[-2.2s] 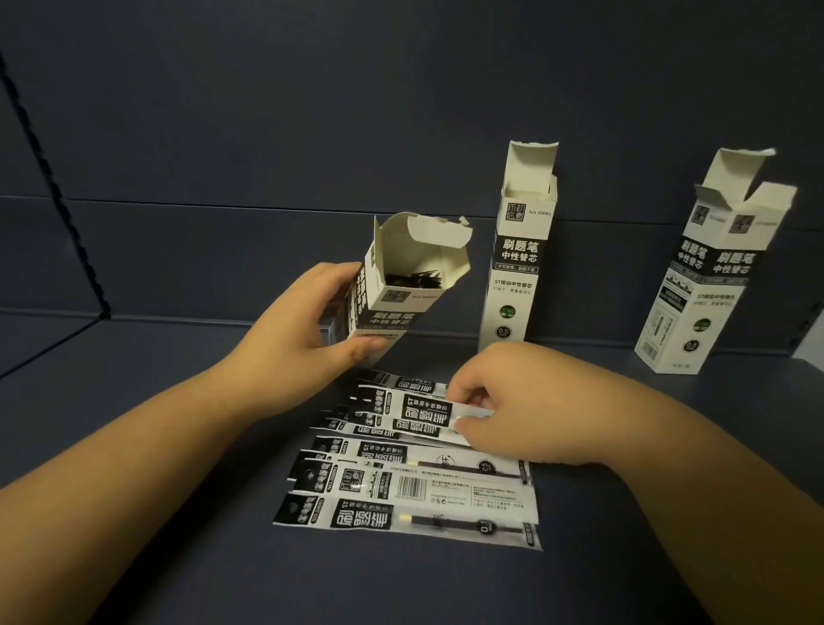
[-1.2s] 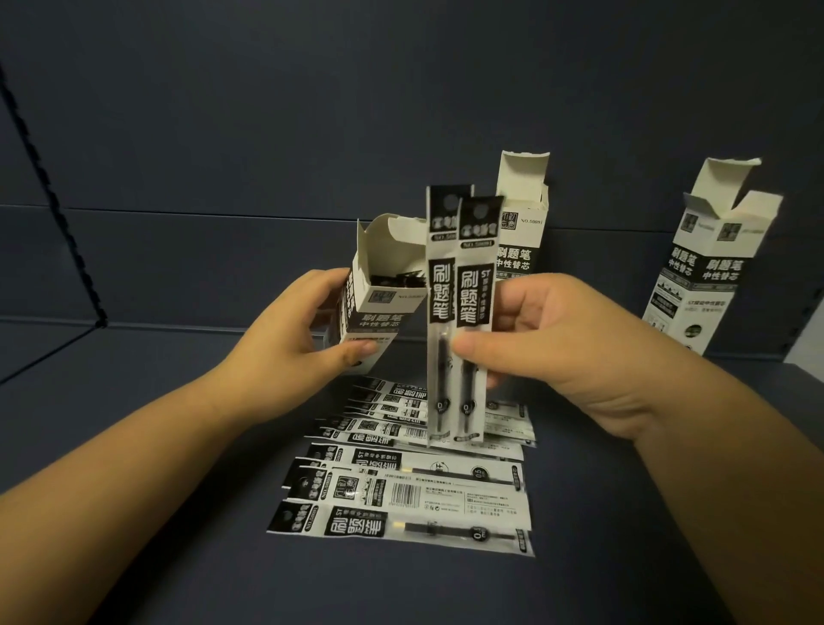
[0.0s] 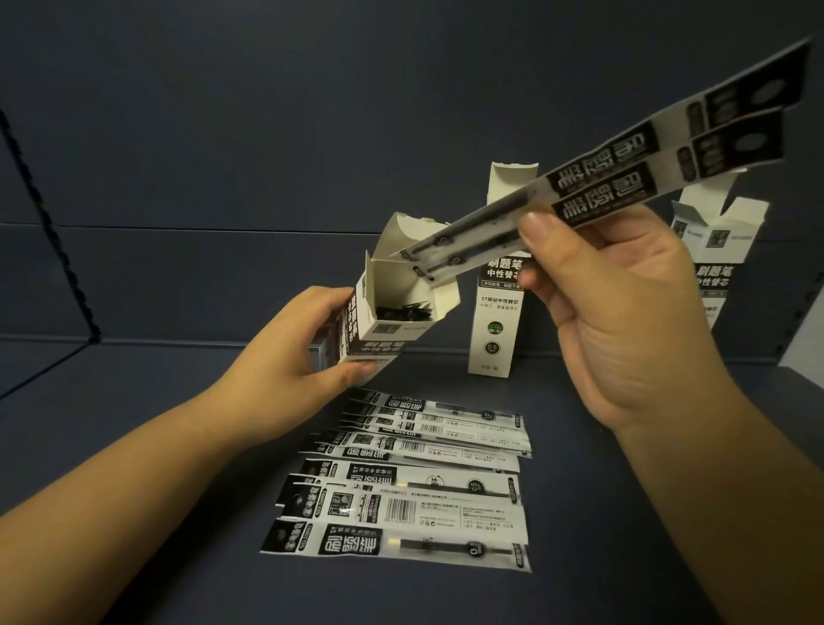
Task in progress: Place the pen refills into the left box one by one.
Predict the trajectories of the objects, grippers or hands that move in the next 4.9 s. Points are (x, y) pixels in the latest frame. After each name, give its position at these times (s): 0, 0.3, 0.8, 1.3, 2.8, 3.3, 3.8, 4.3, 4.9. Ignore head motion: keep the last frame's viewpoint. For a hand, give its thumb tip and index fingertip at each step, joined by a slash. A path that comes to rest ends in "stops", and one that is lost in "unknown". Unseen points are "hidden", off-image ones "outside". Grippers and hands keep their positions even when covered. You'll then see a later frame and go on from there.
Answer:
pair of packaged pen refills: (599, 180) (521, 234) (436, 322) hidden hidden hidden hidden hidden hidden
pair of packaged pen refills: (438, 410) (438, 410) (438, 410) (438, 410) (438, 410) (426, 421) (429, 421) (446, 390) (484, 328)
right hand: (526, 225)/(536, 205) (471, 273)/(475, 249) (418, 331)/(414, 303) (429, 314)/(425, 294) (432, 407)/(424, 413) (424, 418)/(421, 418) (437, 402)/(414, 402) (473, 389)/(434, 372) (475, 339)/(466, 335)

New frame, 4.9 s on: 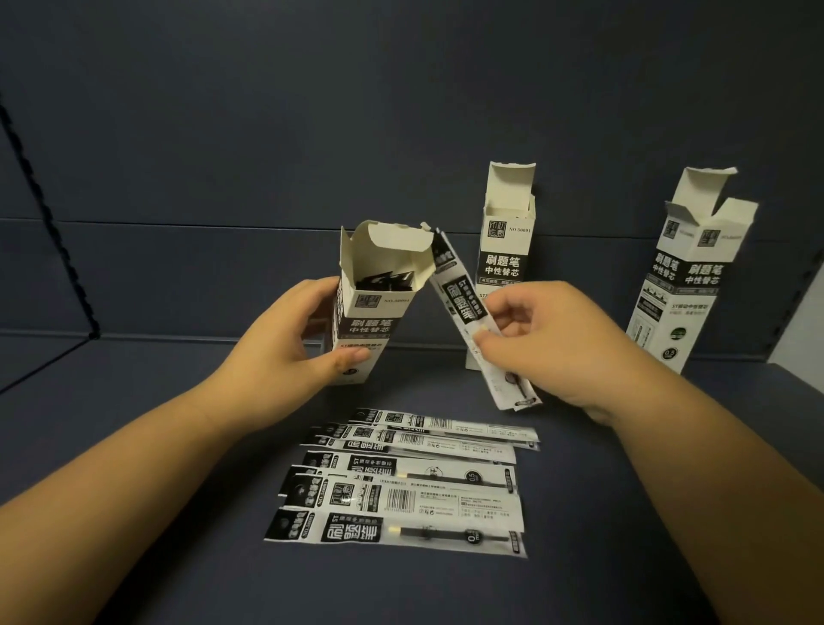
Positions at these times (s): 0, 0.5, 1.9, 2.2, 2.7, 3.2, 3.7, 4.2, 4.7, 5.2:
open white refill box: (372, 309) (372, 308) (385, 311) (389, 313) (385, 326) (387, 328) (384, 322) (389, 329) (389, 319) (387, 317)
pair of packaged pen refills: (483, 322) (484, 294) (555, 203) (563, 199) (454, 294) (429, 317) hidden hidden hidden hidden
left hand: (365, 353)/(362, 286) (366, 353)/(363, 288) (376, 366)/(378, 293) (376, 366)/(378, 295) (382, 373)/(388, 306) (382, 373)/(387, 306) (381, 371)/(386, 305) (384, 374)/(390, 308) (378, 365)/(378, 297) (374, 364)/(375, 295)
right hand: (473, 334)/(464, 331) (470, 316)/(453, 304) (500, 236)/(503, 219) (509, 231)/(512, 216) (425, 316)/(430, 287) (421, 318)/(411, 292) (418, 325)/(400, 283) (415, 320)/(402, 326) (441, 353)/(441, 358) (423, 434)/(429, 418)

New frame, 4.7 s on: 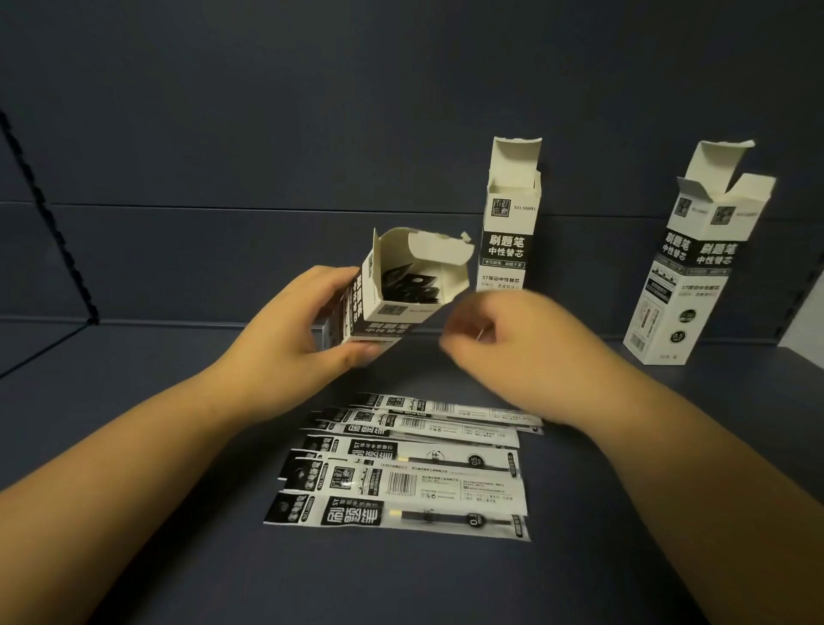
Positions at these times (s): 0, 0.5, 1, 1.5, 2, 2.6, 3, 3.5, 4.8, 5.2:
open white refill box: (389, 302) (387, 299) (388, 301) (377, 284) (357, 277) (363, 276) (363, 277) (366, 291) (386, 302) (389, 304)
pair of packaged pen refills: (445, 410) (441, 406) (439, 403) (449, 371) (452, 339) (461, 293) (471, 252) (535, 198) (444, 267) hidden
left hand: (378, 349)/(377, 279) (373, 347)/(374, 277) (375, 347)/(375, 278) (367, 334)/(361, 262) (354, 320)/(343, 253) (355, 320)/(344, 255) (357, 322)/(349, 254) (361, 332)/(359, 262) (375, 351)/(382, 281) (378, 354)/(385, 284)
right hand: (443, 336)/(443, 341) (424, 418)/(431, 403) (442, 403)/(444, 420) (452, 373)/(441, 384) (445, 344)/(428, 345) (453, 311)/(442, 310) (465, 276)/(449, 272) (505, 224)/(500, 221) (426, 284)/(433, 271) (422, 301)/(415, 281)

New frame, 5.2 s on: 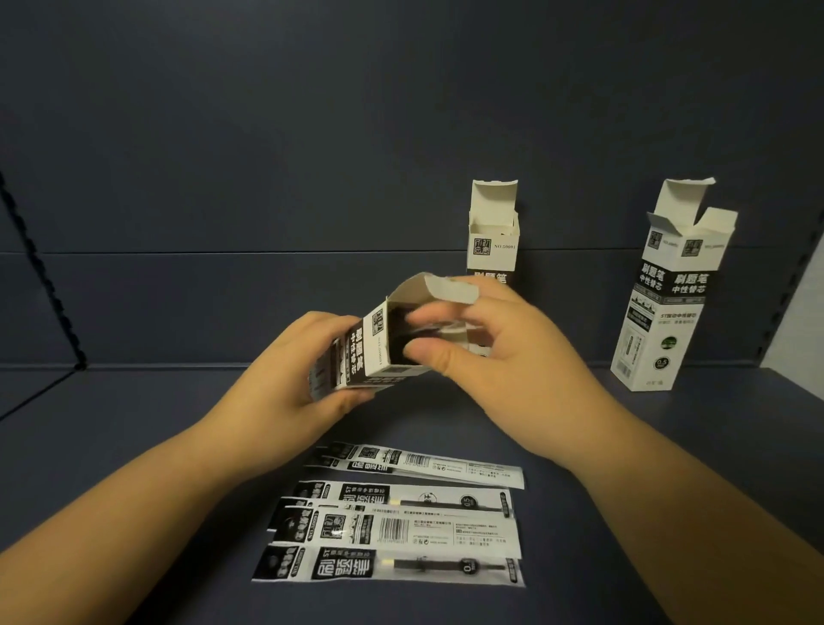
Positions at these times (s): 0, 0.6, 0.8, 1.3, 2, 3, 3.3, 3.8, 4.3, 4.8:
open white refill box: (377, 344) (385, 355) (381, 350) (385, 352) (394, 355) (378, 329) (372, 325) (366, 325) (355, 320) (352, 315)
pair of packaged pen refills: (417, 464) (417, 464) (417, 464) (417, 464) (417, 464) (417, 464) (417, 464) (411, 456) (423, 443) (429, 415)
left hand: (368, 394)/(373, 324) (374, 401)/(382, 329) (374, 398)/(379, 325) (374, 399)/(381, 326) (375, 406)/(388, 334) (366, 382)/(361, 308) (359, 375)/(352, 304) (357, 377)/(350, 304) (350, 374)/(345, 302) (350, 372)/(341, 302)
right hand: (408, 345)/(400, 325) (421, 333)/(400, 330) (422, 321)/(410, 311) (433, 329)/(408, 321) (425, 345)/(398, 346) (463, 352)/(455, 346) (405, 501)/(413, 432) (398, 464)/(410, 464) (423, 440)/(423, 450) (428, 419)/(419, 422)

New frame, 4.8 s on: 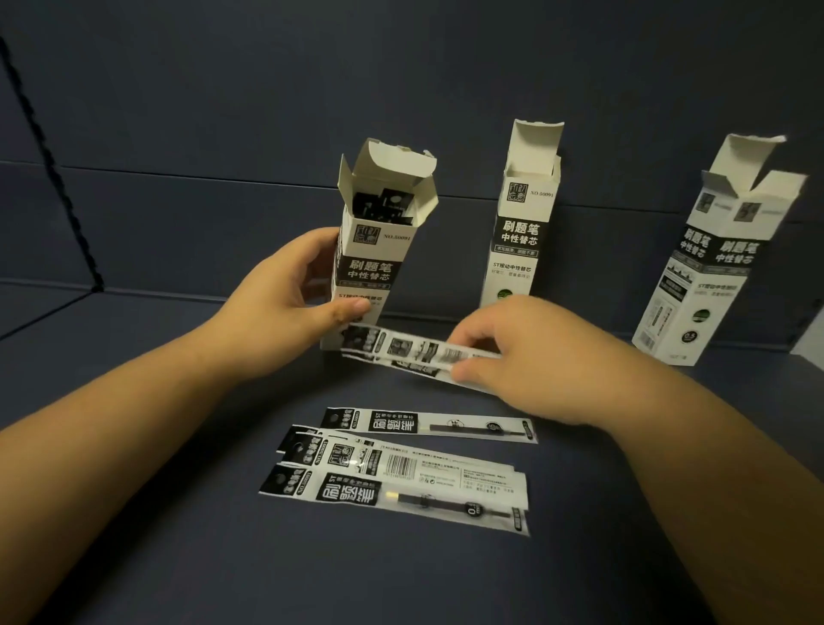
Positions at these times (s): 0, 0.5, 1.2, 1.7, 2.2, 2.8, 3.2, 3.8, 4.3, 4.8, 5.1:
open white refill box: (373, 251) (377, 266) (379, 257) (403, 270) (402, 270) (404, 281) (414, 284) (419, 279) (419, 280) stops
pair of packaged pen refills: (444, 360) (447, 274) (515, 215) (618, 155) (661, 125) (614, 151) (548, 192) (487, 242) (454, 252) hidden hidden
left hand: (368, 309)/(363, 237) (368, 311)/(371, 242) (366, 305)/(369, 230) (379, 319)/(390, 249) (378, 321)/(392, 251) (391, 324)/(399, 257) (390, 331)/(410, 259) (394, 324)/(411, 260) (394, 325)/(411, 264) (397, 326)/(412, 262) (393, 332)/(412, 264)
right hand: (443, 364)/(433, 366) (444, 309)/(433, 301) (478, 228)/(477, 232) (565, 173)/(550, 169) (580, 156)/(575, 152) (535, 186)/(538, 177) (510, 208)/(504, 209) (472, 249)/(472, 215) (449, 253)/(428, 240) (453, 258)/(430, 247) (439, 259)/(411, 253)

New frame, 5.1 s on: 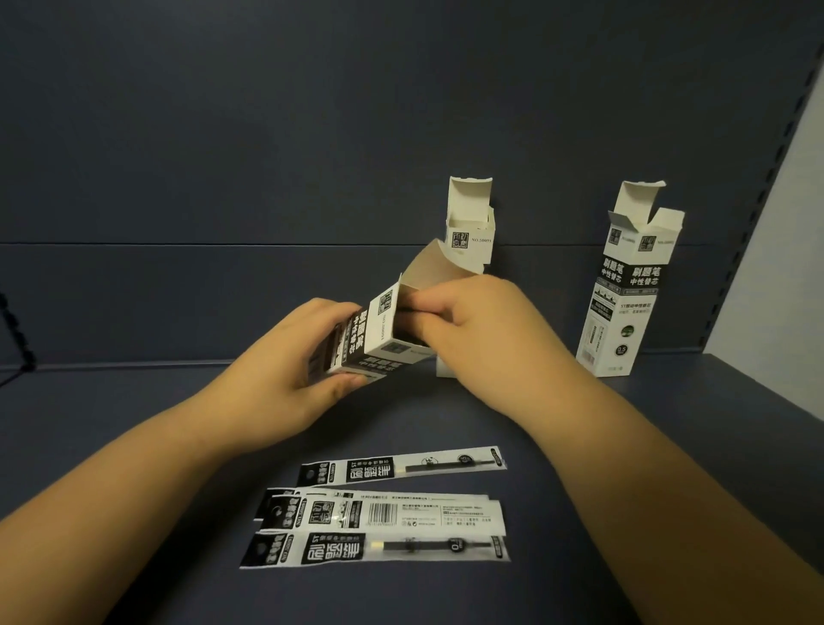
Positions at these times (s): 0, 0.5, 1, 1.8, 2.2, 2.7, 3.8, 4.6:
open white refill box: (382, 334) (389, 338) (369, 319) (368, 318) (372, 318) (363, 300) (356, 316) (368, 325)
single packaged pen refill: (402, 466) (402, 466) (402, 466) (400, 469) (409, 474) (399, 485) stops
pair of packaged pen refills: (382, 513) (382, 513) (382, 513) (399, 475) (403, 450) (391, 397) (466, 270) (564, 210)
left hand: (361, 380)/(374, 315) (367, 385)/(382, 321) (354, 376)/(355, 303) (346, 370)/(349, 299) (348, 370)/(351, 302) (344, 379)/(343, 300) (342, 361)/(343, 296) (353, 373)/(360, 307)
right hand: (399, 310)/(372, 306) (401, 325)/(381, 331) (433, 287)/(453, 299) (401, 488)/(392, 449) (406, 451)/(395, 444) (413, 415)/(401, 409) (453, 300)/(436, 285) (509, 228)/(495, 216)

